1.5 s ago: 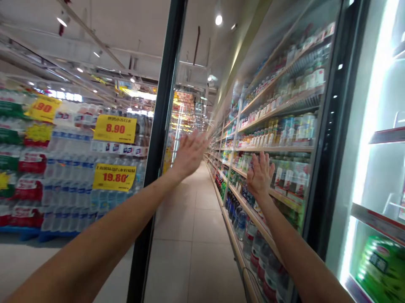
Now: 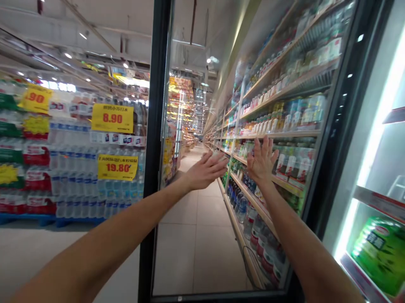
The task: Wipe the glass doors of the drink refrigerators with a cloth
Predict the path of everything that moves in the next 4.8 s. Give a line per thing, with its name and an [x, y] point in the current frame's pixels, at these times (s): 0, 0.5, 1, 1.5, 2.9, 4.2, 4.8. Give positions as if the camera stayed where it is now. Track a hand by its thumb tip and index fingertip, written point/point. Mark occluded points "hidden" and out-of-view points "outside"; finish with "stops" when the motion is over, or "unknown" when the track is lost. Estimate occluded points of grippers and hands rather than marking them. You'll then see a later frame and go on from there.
small crumpled pale cloth: [213, 164] [203, 153] [182, 143] [181, 147] [207, 181] [214, 147] [210, 188]
left hand: [214, 170]/[225, 165] [209, 160]/[220, 151] [195, 152]/[200, 140] [189, 159]/[195, 147] [206, 189]/[218, 186] [220, 161]/[232, 154] [211, 191]/[223, 190]
right hand: [248, 154]/[256, 139] [248, 154]/[256, 138] [248, 154]/[256, 139] [248, 157]/[256, 142] [249, 160]/[255, 145] [253, 163]/[256, 150] [252, 163]/[256, 150]

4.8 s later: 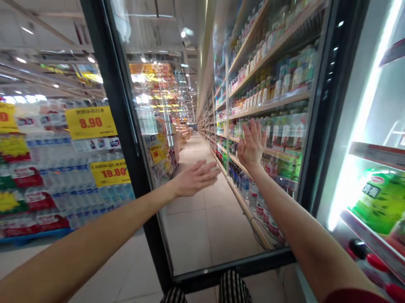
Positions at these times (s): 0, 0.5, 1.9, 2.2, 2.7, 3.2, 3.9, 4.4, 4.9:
small crumpled pale cloth: [201, 174] [183, 177] [177, 170] [264, 127] [277, 117] [283, 120] [246, 146] [273, 154] [276, 167]
left hand: [203, 177]/[216, 174] [186, 190]/[198, 184] [169, 177]/[166, 156] [178, 168]/[173, 150] [177, 169]/[172, 151] [176, 170]/[172, 153] [179, 172]/[175, 155] [179, 177]/[176, 162] [180, 182]/[176, 167]
right hand: [241, 140]/[243, 125] [241, 140]/[243, 124] [177, 176]/[171, 165] [258, 126]/[266, 112] [265, 117]/[280, 102] [272, 123]/[282, 109] [243, 152]/[239, 138] [263, 160]/[268, 146] [268, 173]/[279, 161]

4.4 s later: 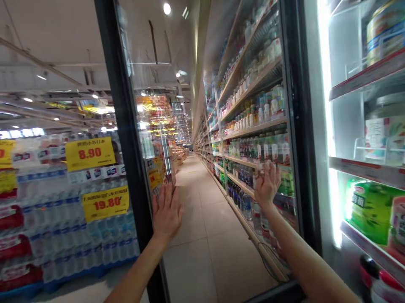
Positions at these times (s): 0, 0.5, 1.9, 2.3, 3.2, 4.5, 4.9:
small crumpled pale cloth: [265, 173] [270, 185] [259, 204] [261, 204] [252, 225] [247, 172] [243, 165]
left hand: [180, 204]/[178, 189] [181, 208]/[178, 194] [189, 236]/[184, 220] unknown
right hand: [257, 179]/[259, 166] [264, 190]/[272, 179] [256, 216]/[260, 202] [257, 217]/[263, 205] [250, 234]/[254, 219] [245, 181]/[247, 167] [242, 176]/[240, 164]

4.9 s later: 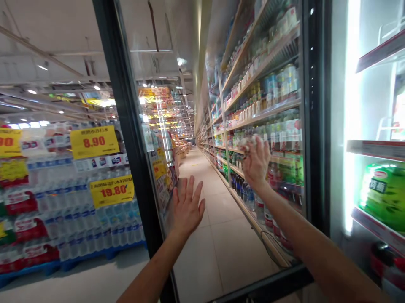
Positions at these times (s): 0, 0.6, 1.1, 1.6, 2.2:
small crumpled pale cloth: [252, 146] [230, 166] [254, 159] [269, 135] [245, 151]
right hand: [251, 159]/[249, 146] [238, 172]/[228, 164] [254, 167]/[247, 156] [263, 146]/[264, 129] [251, 157]/[243, 147]

